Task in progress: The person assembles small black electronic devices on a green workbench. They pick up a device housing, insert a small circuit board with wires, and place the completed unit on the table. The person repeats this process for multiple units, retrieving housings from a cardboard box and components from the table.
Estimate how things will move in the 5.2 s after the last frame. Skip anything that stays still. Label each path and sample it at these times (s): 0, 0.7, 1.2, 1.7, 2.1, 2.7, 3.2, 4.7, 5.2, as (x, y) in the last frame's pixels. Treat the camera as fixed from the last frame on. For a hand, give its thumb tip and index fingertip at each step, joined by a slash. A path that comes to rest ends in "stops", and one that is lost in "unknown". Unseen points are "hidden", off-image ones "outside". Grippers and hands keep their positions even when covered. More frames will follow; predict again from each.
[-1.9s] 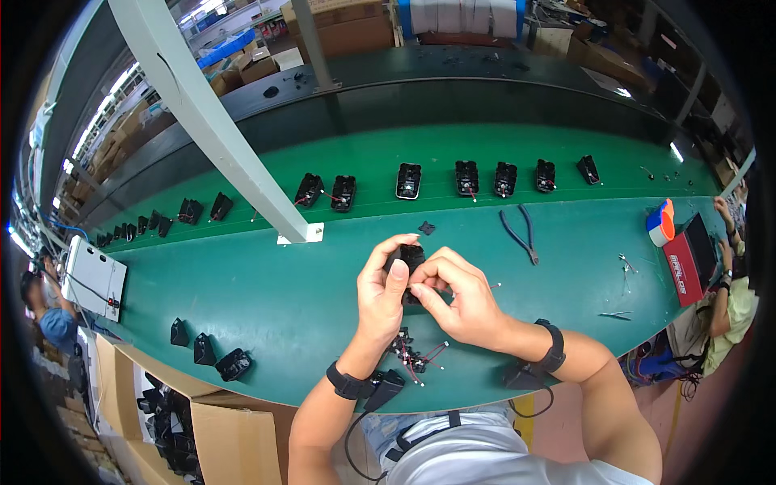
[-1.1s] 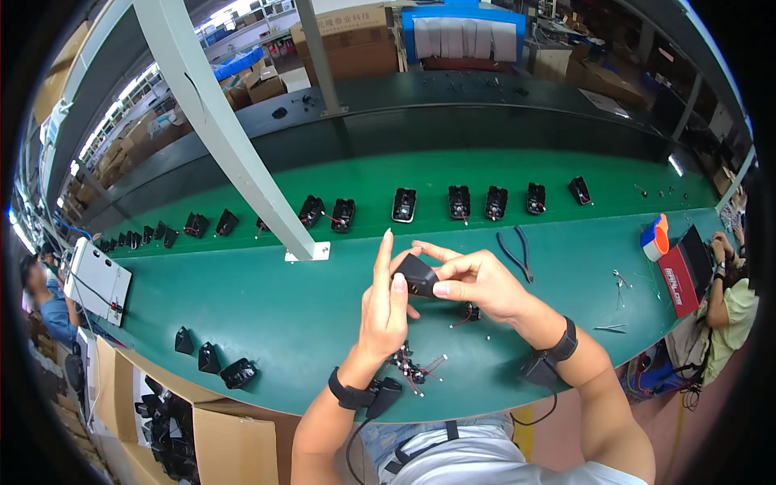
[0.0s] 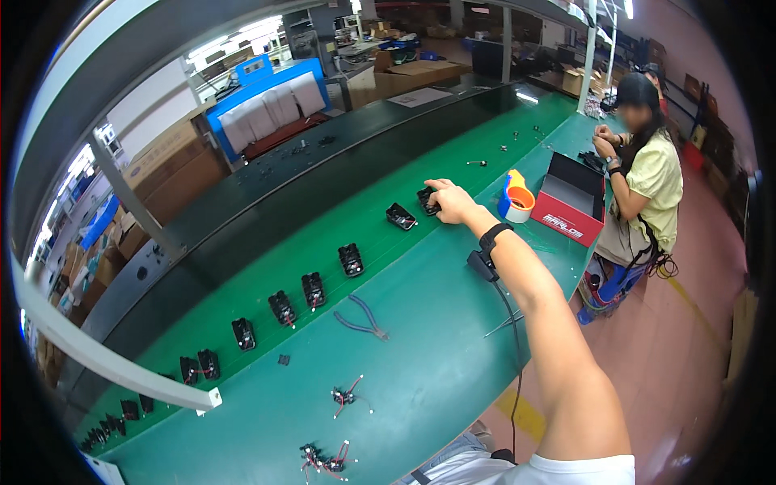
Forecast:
black plastic housing: (429, 200) (415, 207) stops
black plastic housing: hidden hidden hidden (280, 409) (281, 420) (283, 429) (274, 428) (234, 338) (212, 360)
small circuit board with wires: (481, 162) (484, 166) (452, 165) (287, 378) (269, 430) (268, 447) (268, 440) hidden hidden
left hand: outside outside outside (308, 414)/(274, 393) (306, 427)/(290, 389) (298, 435)/(294, 387) (297, 419)/(290, 381) unknown
right hand: (443, 213)/(434, 206) (481, 176)/(479, 168) (453, 169)/(449, 165) (318, 358)/(309, 346) (311, 400)/(302, 395) (317, 428)/(311, 421) (323, 429)/(310, 423) (255, 347)/(251, 334) (302, 344)/(291, 344)

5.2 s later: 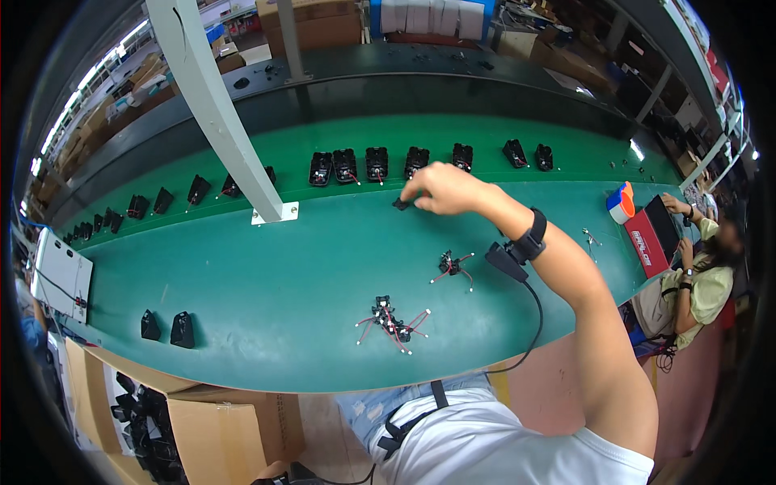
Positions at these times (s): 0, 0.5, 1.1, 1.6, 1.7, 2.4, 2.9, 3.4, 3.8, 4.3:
black plastic housing: (183, 330) (183, 330) (190, 312) (324, 259) (370, 248) (413, 279) (410, 276) (409, 276) (409, 268) (407, 271)
small circuit board with wires: hidden (444, 262) hidden hidden hidden (427, 251) (438, 267) (419, 285) (423, 276) hidden
right hand: (421, 203)/(408, 198) (442, 272)/(439, 254) (449, 242)/(447, 235) (453, 245)/(442, 235) (453, 238)/(435, 221) (437, 257)/(422, 233) (444, 269)/(442, 258) (430, 296)/(423, 283) (428, 302)/(418, 278) (424, 297)/(413, 282)

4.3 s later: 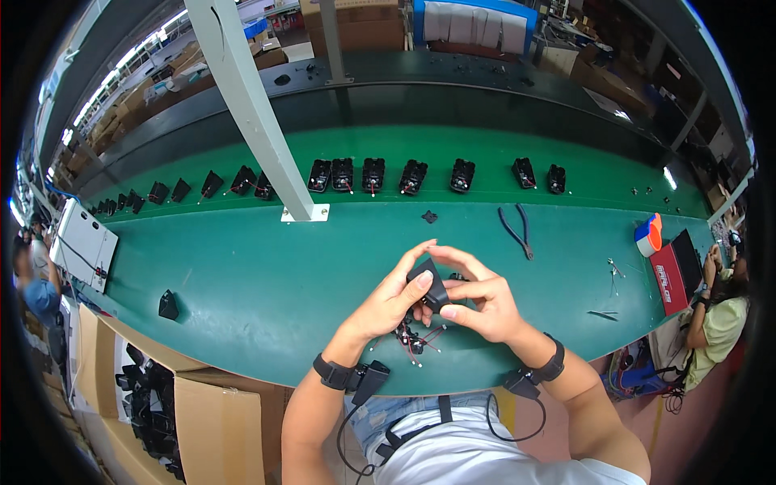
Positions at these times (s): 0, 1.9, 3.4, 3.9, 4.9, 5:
black plastic housing: (428, 285) (462, 173) stops
black plastic housing: (169, 304) (190, 288) (473, 284) (478, 285) (575, 180) (559, 182)
small circuit board with wires: (457, 278) (461, 285) (487, 290) (487, 295) hidden hidden
left hand: (428, 271)/(432, 243) (192, 305)/(177, 283) (460, 315)/(466, 272) (465, 301)/(471, 275) (174, 305)/(178, 303) (137, 359)/(132, 357)
right hand: (442, 313)/(433, 296) (460, 294)/(449, 280) (483, 303)/(484, 292) (484, 312)/(481, 301) (564, 196)/(567, 186) (566, 196)/(567, 186)

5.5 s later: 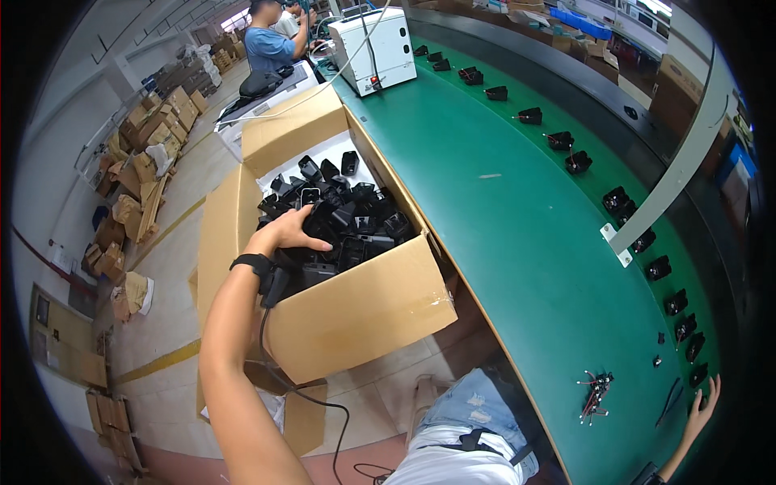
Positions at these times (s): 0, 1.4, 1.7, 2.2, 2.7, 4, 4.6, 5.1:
black plastic housing: hidden (365, 164) (606, 305) (650, 318) (690, 393) (688, 393) (689, 383) (697, 380)
black plastic housing: hidden (394, 149) (594, 287) (626, 305) stops
black plastic housing: hidden hidden (570, 324) (613, 360) stops
black plastic housing: hidden hidden (586, 263) (608, 274) stops
small circuit board with wires: (657, 360) (657, 360) (657, 360) (649, 370) (655, 402) (656, 397) (645, 392) hidden
left hand: (326, 249)/(313, 208) (355, 186)/(378, 159) (554, 306)/(587, 289) (619, 316)/(627, 287) (648, 398)/(669, 369) (622, 414)/(664, 368) (623, 410)/(664, 363) (631, 416)/(672, 361)

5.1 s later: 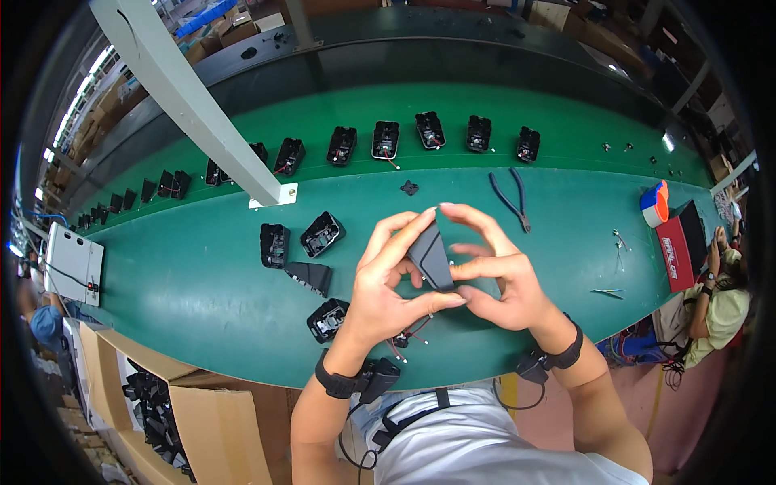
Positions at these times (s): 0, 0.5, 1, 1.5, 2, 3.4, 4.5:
black plastic housing: (430, 256) (473, 224) (575, 154) stops
black plastic housing: (321, 234) (321, 234) (334, 220) (376, 206) (429, 235) (457, 250) (462, 260)
small circuit board with wires: hidden hidden hidden (397, 303) (460, 251) (468, 267) (468, 276)
left hand: (458, 303)/(430, 214) (397, 256)/(380, 202) (337, 234)/(316, 206) (407, 210)/(382, 174) (447, 260)/(431, 206) (468, 289)/(437, 230) (470, 303)/(451, 227)
right hand: (461, 302)/(444, 277) (487, 247)/(483, 226) (574, 159)/(575, 146) (404, 309)/(391, 302) (468, 253)/(465, 243) (469, 273)/(483, 265) (474, 276)/(484, 269)

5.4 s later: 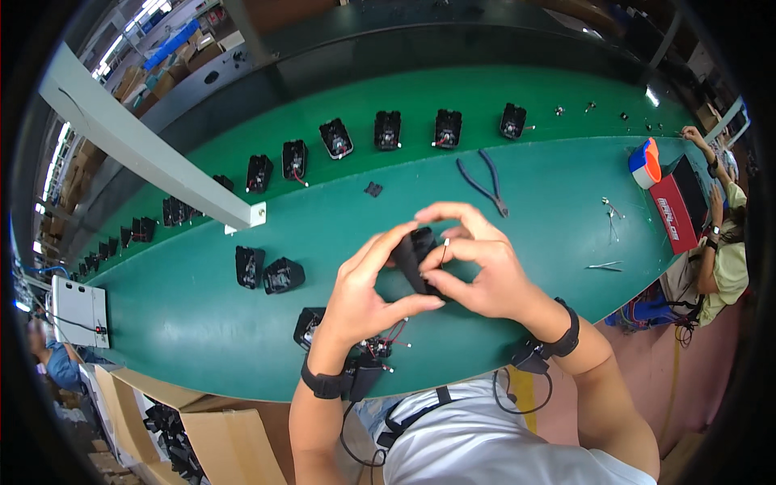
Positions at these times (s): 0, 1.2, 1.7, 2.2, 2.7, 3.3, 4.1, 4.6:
black plastic housing: (418, 259) (440, 157) (463, 128) (435, 136) stops
black plastic housing: (309, 326) hidden (319, 331) (297, 316) (371, 263) (390, 284) (384, 275) (396, 280)
small circuit board with wires: hidden hidden hidden (366, 332) (401, 273) (412, 276) (407, 285) (397, 289)
tangle of wired circuit boards: (377, 348) (377, 348) (377, 348) (368, 341) (404, 294) (416, 300) hidden hidden
left hand: (436, 303)/(412, 225) (376, 263)/(345, 230) (339, 351)/(313, 311) (316, 326)/(280, 288) (387, 281)/(367, 227) (407, 288)/(399, 249) (414, 300)/(382, 235) (411, 297)/(386, 235)
right hand: (433, 280)/(429, 270) (455, 197)/(452, 171) (474, 142)/(465, 121) (379, 352)/(362, 322) (402, 270)/(404, 257) (423, 256)/(406, 255) (413, 290)/(415, 280) (409, 296)/(407, 284)

